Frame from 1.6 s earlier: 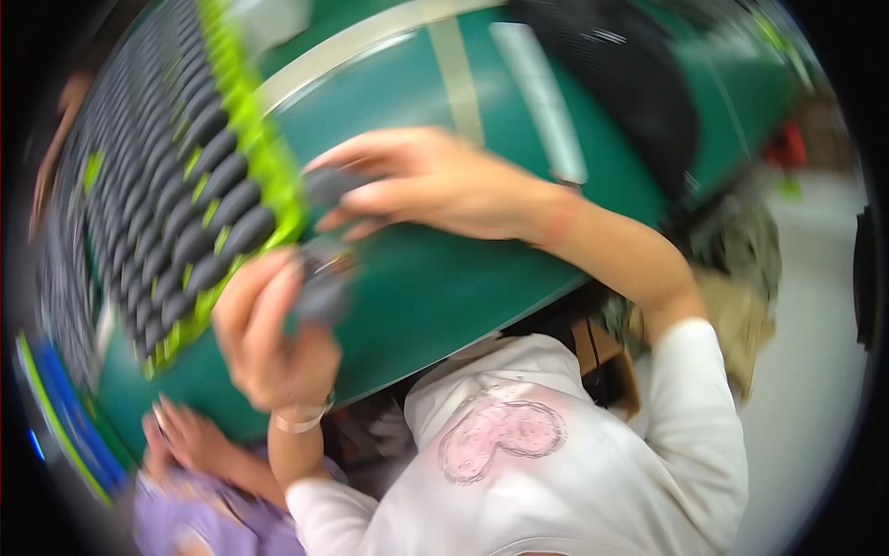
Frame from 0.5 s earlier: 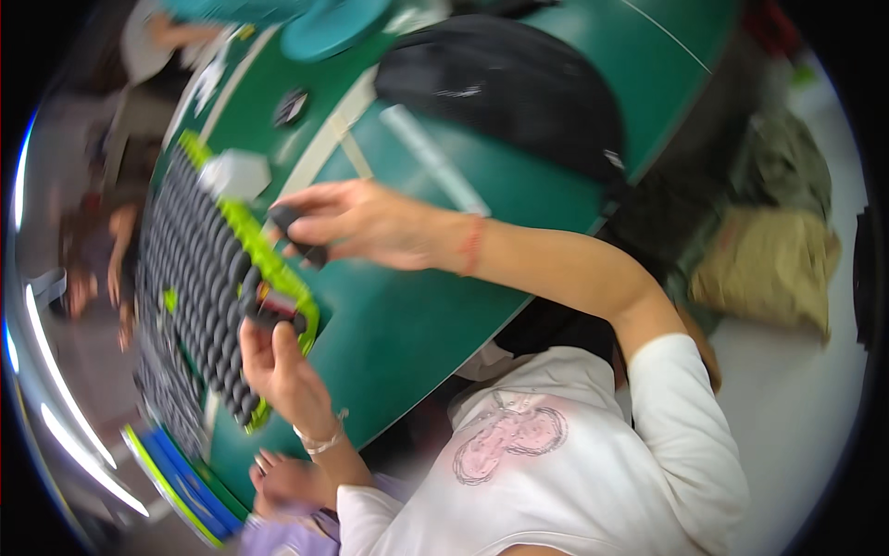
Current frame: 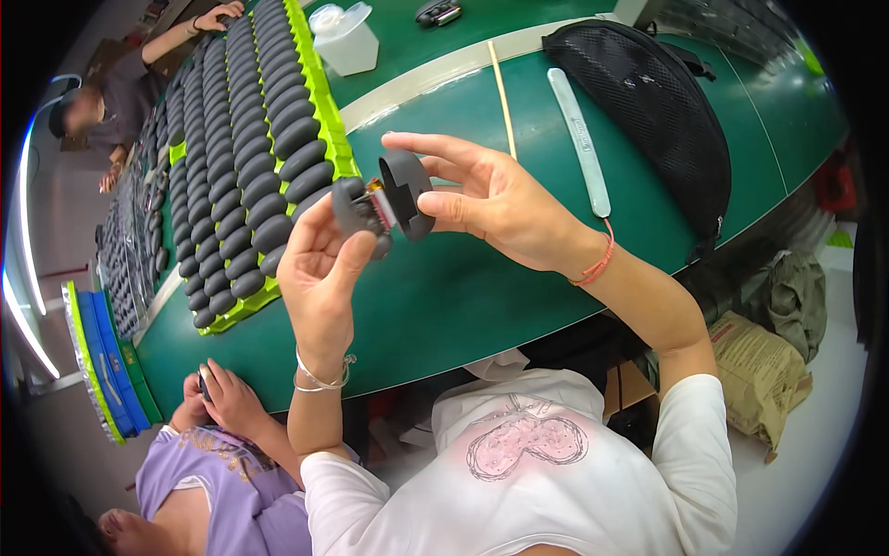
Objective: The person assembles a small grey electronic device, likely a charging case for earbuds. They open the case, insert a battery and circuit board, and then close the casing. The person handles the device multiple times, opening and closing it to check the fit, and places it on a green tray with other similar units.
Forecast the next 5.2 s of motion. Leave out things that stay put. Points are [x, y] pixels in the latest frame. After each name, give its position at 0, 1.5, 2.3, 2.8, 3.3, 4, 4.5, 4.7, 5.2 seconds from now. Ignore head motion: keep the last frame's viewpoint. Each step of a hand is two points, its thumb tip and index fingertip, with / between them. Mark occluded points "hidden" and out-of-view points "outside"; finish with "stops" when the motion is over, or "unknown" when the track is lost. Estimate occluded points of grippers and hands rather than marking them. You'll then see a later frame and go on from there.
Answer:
grey earbud case body with lid and circuit board: [361, 211] [390, 220] [381, 202] [400, 236] [386, 204] [397, 211] [406, 200] [407, 212] [410, 220]
grey earbud case outer shell: [407, 195] [412, 209] [418, 169] [411, 209] [409, 192] [420, 201] [421, 210] [420, 221] [420, 234]
left hand: [366, 235]/[343, 191] [408, 248]/[384, 206] [385, 213]/[361, 177] [380, 248]/[405, 225] [402, 237]/[375, 195] [405, 239]/[388, 202] [436, 251]/[373, 191] [421, 244]/[376, 197] [425, 256]/[381, 204]
right hand: [422, 205]/[391, 146] [425, 231]/[397, 171] [428, 161]/[404, 139] [413, 205]/[393, 189] [411, 213]/[392, 159] [421, 231]/[404, 171] [418, 218]/[411, 158] [416, 238]/[406, 163] [414, 252]/[404, 188]

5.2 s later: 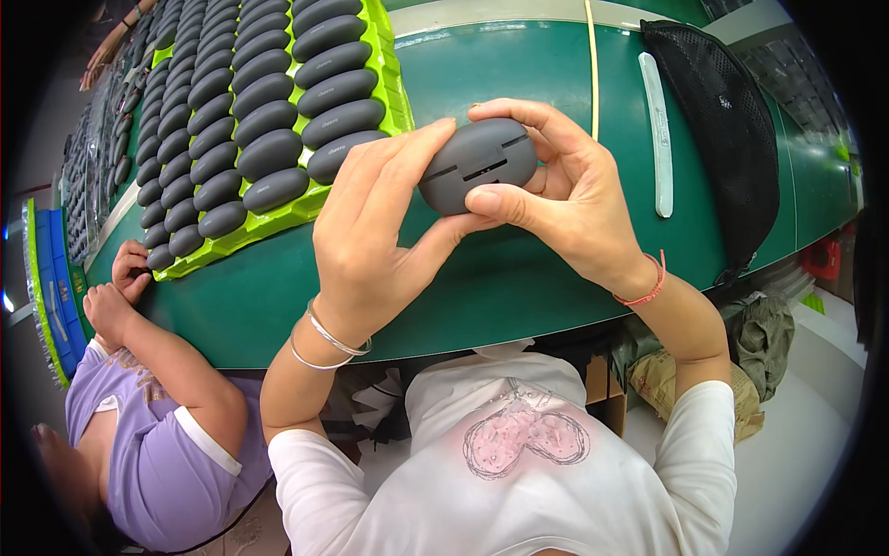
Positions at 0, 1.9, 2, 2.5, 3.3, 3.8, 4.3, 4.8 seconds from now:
grey earbud case body with lid and circuit board: [475, 158] [476, 192] [475, 190] [486, 168] [482, 139] [488, 150] [474, 190] [477, 170]
grey earbud case outer shell: [485, 179] [493, 210] [491, 212] [491, 201] [492, 184] [494, 191] [495, 197] [496, 203]
left hand: [472, 208]/[447, 126] [484, 234]/[448, 161] [487, 228]/[452, 156] [480, 209]/[454, 132] [395, 166]/[393, 119] [445, 183]/[448, 154] [454, 191]/[467, 169] [448, 184]/[435, 128]
right hand: [478, 201]/[475, 116] [507, 171]/[485, 122] [494, 179]/[470, 132] [493, 192]/[463, 156] [510, 181]/[473, 122] [520, 157]/[483, 141] [508, 190]/[479, 164] [484, 217]/[486, 166]

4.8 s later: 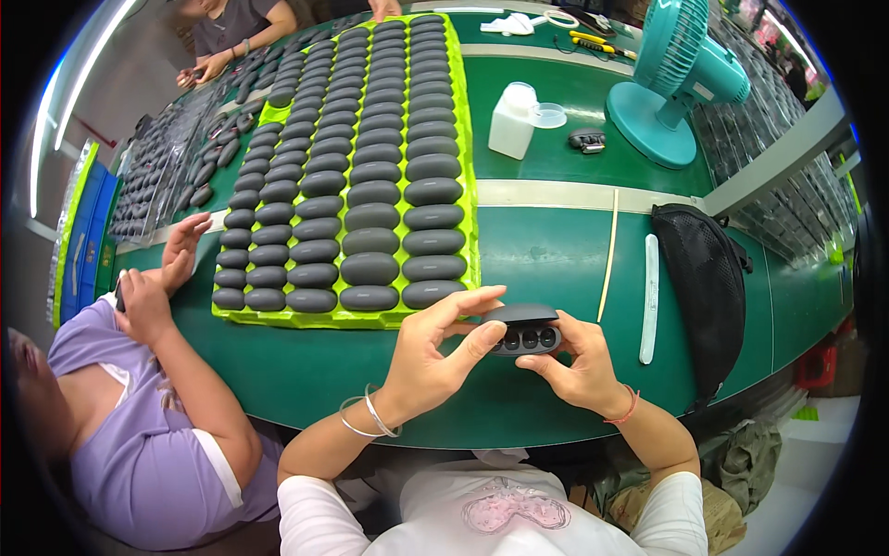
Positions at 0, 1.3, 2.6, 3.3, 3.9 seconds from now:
grey earbud case body with lid and circuit board: [521, 327] [185, 55] hidden hidden hidden
white plastic dispenser bottle: [514, 122] [514, 122] [514, 122] [514, 122] [514, 148]
left hand: [503, 335]/[500, 293] [195, 74]/[181, 62] [229, 93]/[224, 105] [433, 333]/[432, 347] [463, 329]/[476, 340]
right hand: [518, 359]/[526, 324] [508, 350]/[497, 323] [511, 327]/[503, 310] [525, 360]/[514, 348] [497, 168]/[523, 132]

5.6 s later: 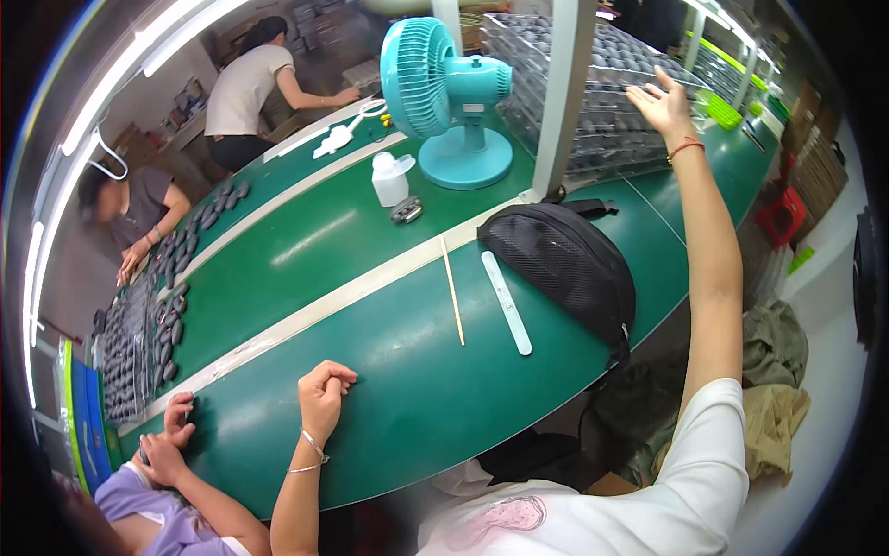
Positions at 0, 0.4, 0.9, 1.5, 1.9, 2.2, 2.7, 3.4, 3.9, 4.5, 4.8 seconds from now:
white cloth: hidden hidden hidden hidden hidden hidden hidden [457, 467] [443, 483] [421, 506] [370, 471]
left hand: [331, 380]/[348, 380] [336, 376]/[350, 374] [343, 375]/[352, 380] [366, 367]/[367, 374] [389, 369]/[378, 365] [379, 367]/[375, 369] [342, 345]/[349, 335] [473, 484]/[463, 475] [479, 481]/[480, 467] [400, 511]/[398, 499] [334, 489]/[332, 457]
right hand: [650, 68]/[639, 84] [639, 57]/[637, 74] [623, 128]/[614, 116] [371, 394]/[360, 390] [349, 392]/[345, 390] [354, 389]/[342, 389] [354, 391]/[313, 362] [339, 369]/[311, 345] [342, 356]/[322, 336] [372, 435]/[354, 425] [375, 473]/[360, 454]

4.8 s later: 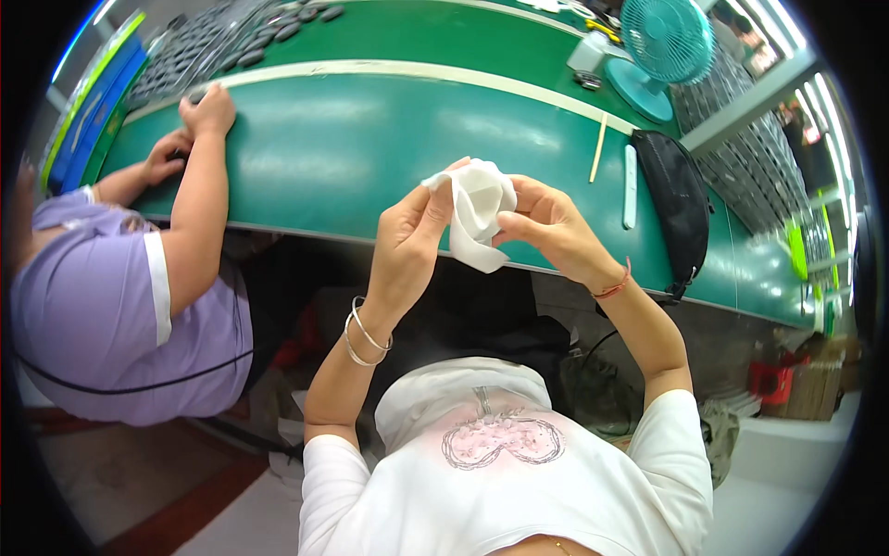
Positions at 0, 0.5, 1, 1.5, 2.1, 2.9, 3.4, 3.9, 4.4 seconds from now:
white cloth: [475, 211] [640, 140] [641, 153] stops
stack of lime green trays of grey cases: hidden hidden outside [464, 24] [430, 57] stops
left hand: [455, 188]/[468, 163] [507, 222]/[515, 219] [533, 218]/[535, 219] [425, 70]/[431, 77] [441, 127]/[455, 147] [467, 186]/[474, 187] [494, 281]/[499, 285] [178, 151]/[201, 141] [436, 245]/[429, 242]
right hand: [505, 203]/[480, 187] [661, 146]/[653, 125] [591, 149]/[587, 125] [576, 63]/[570, 72] [531, 47]/[523, 45] [540, 49]/[526, 46] [588, 160]/[579, 136] [570, 187]/[567, 179] [562, 194]/[558, 185]

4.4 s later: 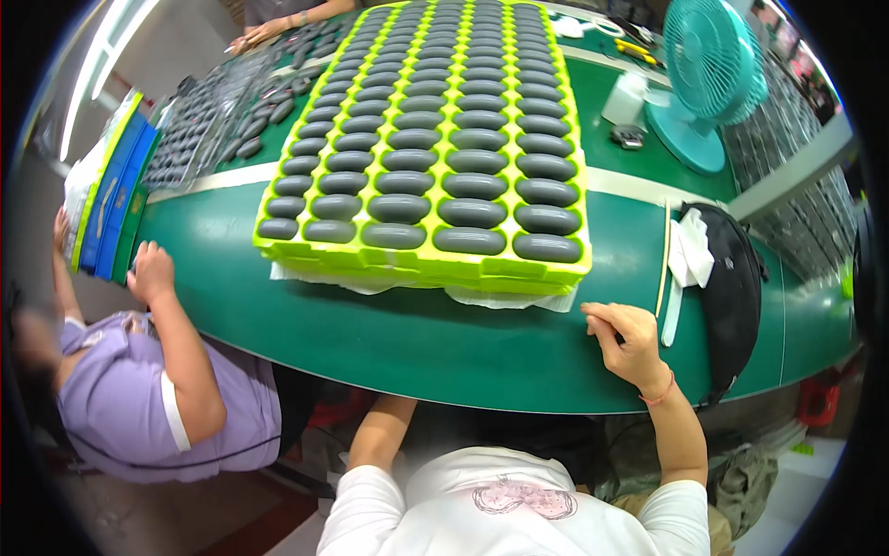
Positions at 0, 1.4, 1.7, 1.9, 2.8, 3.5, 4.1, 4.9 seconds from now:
grey oval earbud case: hidden hidden hidden hidden hidden hidden [639, 314] [578, 332]
grey earbud case with exposed circuit board: hidden hidden hidden hidden [611, 388] [605, 305] [599, 268] [599, 268]
left hand: [468, 336]/[462, 329] [267, 135]/[249, 131] [278, 132]/[267, 126] [276, 130]/[264, 127] [559, 363]/[578, 340] [623, 252]/[623, 230] [648, 338]/[636, 297] [587, 358]/[583, 308]
right hand: [592, 318]/[587, 310] [525, 366]/[509, 355] [524, 364]/[509, 355] [525, 361]/[511, 353] [569, 334]/[560, 324] [652, 236]/[638, 220] [677, 229]/[655, 212] [598, 337]/[582, 297]

